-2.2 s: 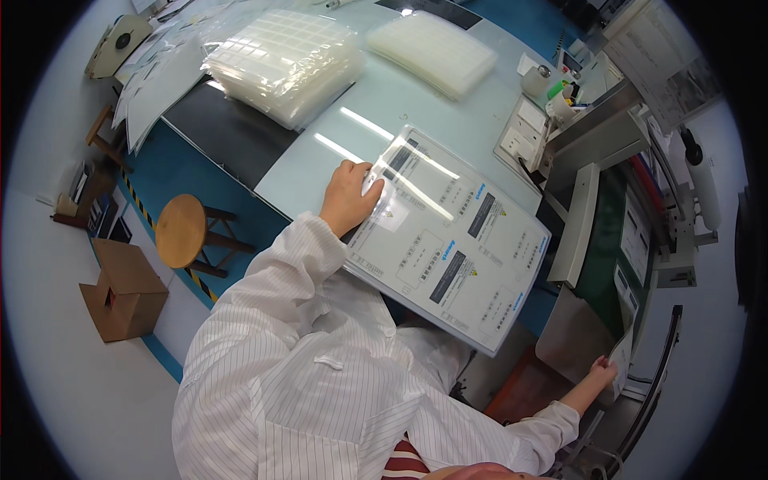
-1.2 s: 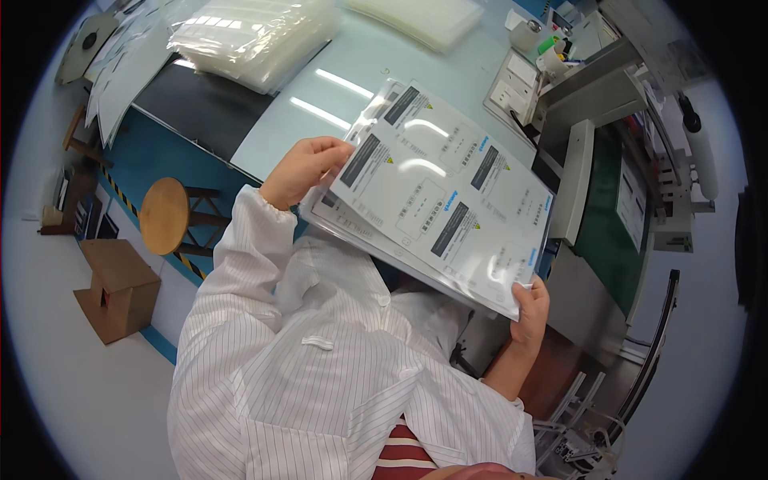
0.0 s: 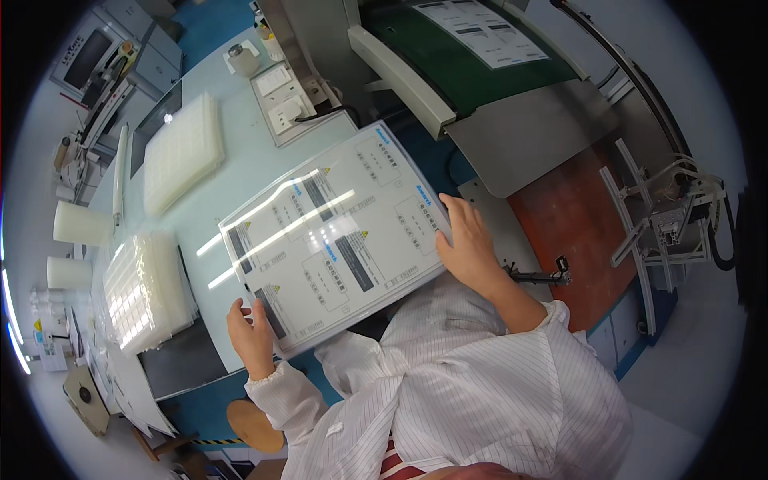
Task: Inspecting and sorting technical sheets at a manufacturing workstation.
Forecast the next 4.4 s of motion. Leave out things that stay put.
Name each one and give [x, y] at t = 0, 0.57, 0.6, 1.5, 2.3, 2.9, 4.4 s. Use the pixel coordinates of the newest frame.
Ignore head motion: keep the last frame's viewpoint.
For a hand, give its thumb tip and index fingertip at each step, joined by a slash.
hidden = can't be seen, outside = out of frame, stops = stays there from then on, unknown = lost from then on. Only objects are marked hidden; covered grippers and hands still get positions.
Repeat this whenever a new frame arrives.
laminated printed label sheet: [482, 32] [482, 32] [482, 32] [499, 61] [311, 244] [332, 241] [339, 229]
left hand: [258, 304]/[242, 302] [258, 282]/[238, 281] [259, 282]/[239, 281] [264, 282]/[243, 283] [225, 299]/[244, 282] [261, 293]/[243, 283] [253, 300]/[243, 291]
right hand: [443, 232]/[449, 197] [535, 110]/[531, 114] [539, 110]/[534, 114] [557, 76]/[554, 74] [474, 193]/[453, 172] [460, 235]/[463, 230] [539, 100]/[533, 103]

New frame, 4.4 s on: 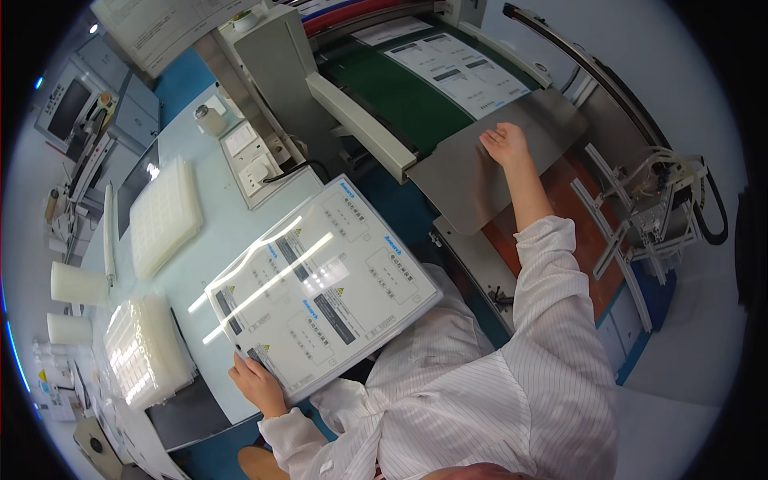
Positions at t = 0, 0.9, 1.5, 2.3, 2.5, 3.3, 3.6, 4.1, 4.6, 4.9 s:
laminated printed label sheet: [456, 72] [437, 75] [490, 32] [312, 311] [314, 302] [322, 299] [321, 293] stops
laminated printed label sheet: [390, 29] [390, 29] [390, 29] [390, 29] [390, 29] [390, 29] [390, 29] [390, 29] [473, 84] [476, 88]
left hand: [246, 360]/[235, 352] [253, 353]/[241, 348] [253, 355]/[241, 351] [238, 364]/[251, 351] [252, 359]/[251, 349] [250, 350]/[235, 352] [252, 359]/[230, 353] [250, 348]/[227, 347] [252, 349]/[229, 348] [257, 347]/[231, 346]
right hand: [499, 123]/[494, 126] [516, 84]/[508, 85] [512, 34]/[495, 32] [431, 304]/[421, 298] [435, 291]/[431, 299] [434, 302]/[459, 302] [441, 267]/[457, 254] [501, 134]/[498, 138] [510, 125]/[503, 131] [517, 107]/[513, 108]

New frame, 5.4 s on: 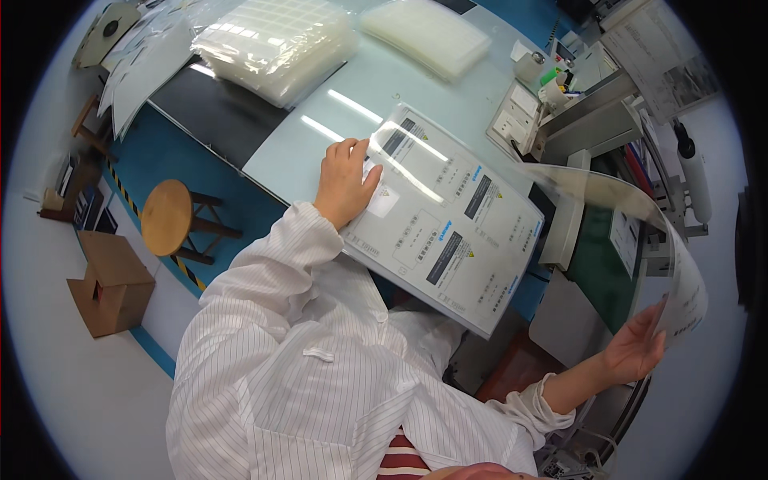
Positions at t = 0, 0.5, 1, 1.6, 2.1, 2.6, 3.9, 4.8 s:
laminated printed label sheet: [654, 226] [436, 223] [438, 228] [439, 224] [439, 224] [439, 224] [439, 224] hidden
laminated printed label sheet: [624, 240] [624, 240] [624, 240] [624, 240] [624, 240] [616, 283] [632, 207] [439, 223]
left hand: [377, 169]/[369, 143] [362, 174]/[366, 173] [345, 186]/[348, 167] [349, 182]/[348, 158] [358, 175]/[350, 150] [359, 177]/[352, 153] [365, 173]/[365, 159] [345, 195]/[344, 174]
right hand: [657, 337]/[670, 307] [503, 329]/[504, 307] [495, 320]/[494, 332] [509, 316]/[523, 314] [594, 315]/[588, 310] [597, 328]/[585, 327] [642, 342]/[659, 317] [498, 326]/[497, 336]

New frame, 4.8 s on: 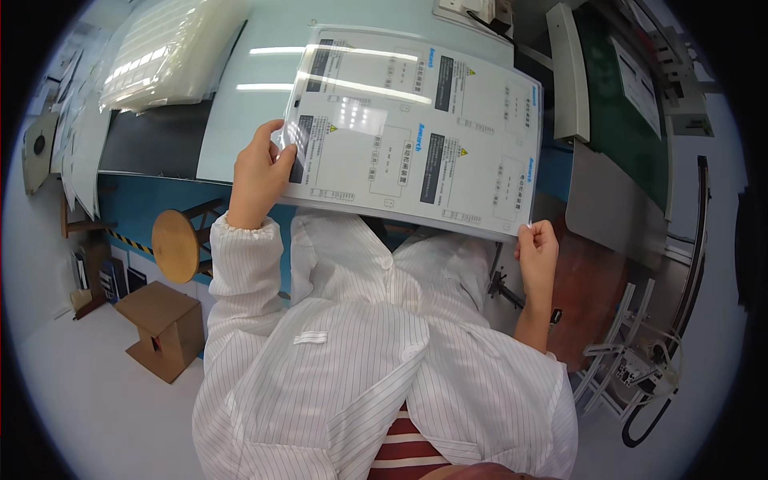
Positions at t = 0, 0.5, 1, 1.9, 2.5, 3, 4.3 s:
laminated printed label sheet: [636, 86] [636, 86] [636, 86] [650, 144] [647, 150] [655, 147] [414, 134]
left hand: [293, 148]/[284, 127] [291, 143]/[279, 125] [306, 117]/[285, 98] [296, 121]/[278, 103] [310, 119]/[290, 102] [307, 116]/[289, 99] [293, 138]/[291, 134]
right hand: [524, 225]/[527, 236] [521, 226]/[530, 231] [585, 200]/[592, 192] [634, 202]/[625, 199] [640, 199]/[634, 198] [663, 193]/[666, 191] [528, 207]/[542, 186]

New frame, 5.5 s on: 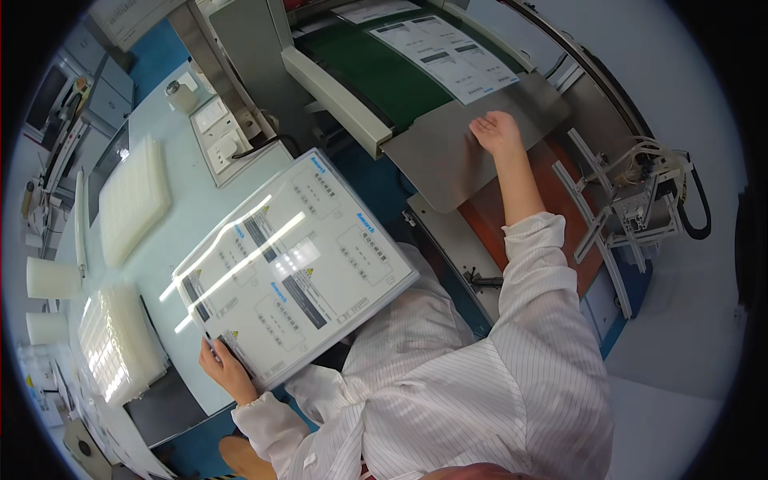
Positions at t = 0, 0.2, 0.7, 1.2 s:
laminated printed label sheet: [444, 56] [454, 64] [456, 63] [485, 43]
right hand: [483, 108]/[478, 111] [497, 103]/[491, 111] [489, 96]/[488, 105] [489, 56]/[489, 41]

